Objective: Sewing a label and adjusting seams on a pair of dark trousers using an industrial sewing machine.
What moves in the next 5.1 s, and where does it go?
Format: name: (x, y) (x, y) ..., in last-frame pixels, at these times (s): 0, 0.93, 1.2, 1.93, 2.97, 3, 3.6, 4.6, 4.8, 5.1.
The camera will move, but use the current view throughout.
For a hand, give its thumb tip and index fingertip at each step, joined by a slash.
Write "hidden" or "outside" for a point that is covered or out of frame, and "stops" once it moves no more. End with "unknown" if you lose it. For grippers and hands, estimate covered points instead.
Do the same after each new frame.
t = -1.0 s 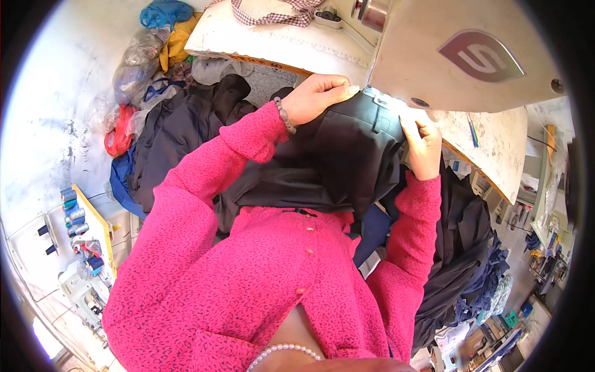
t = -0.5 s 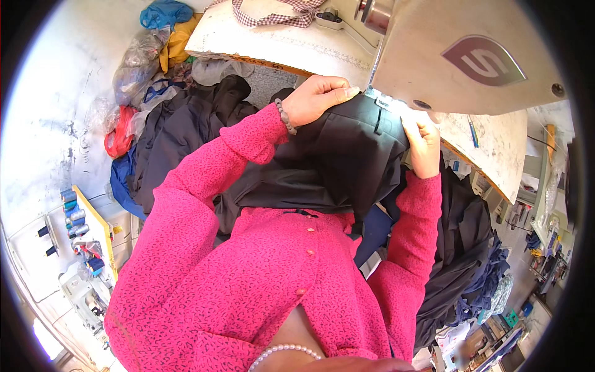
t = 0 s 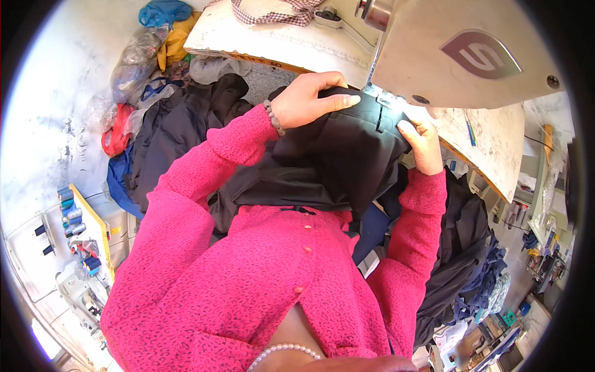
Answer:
left hand: (349, 99)/(342, 103) (365, 70)/(370, 75) (364, 69)/(367, 76) (363, 69)/(368, 75) (336, 73)/(328, 84) (333, 73)/(324, 85) (365, 76)/(364, 82) (367, 69)/(371, 76) stops
right hand: (399, 124)/(394, 114) (412, 93)/(412, 86) (413, 93)/(412, 86) (407, 94)/(413, 80) (408, 94)/(412, 81) (408, 94)/(411, 81) (428, 109)/(428, 121) (428, 104)/(426, 109) (426, 103)/(423, 109) (422, 105)/(418, 109)

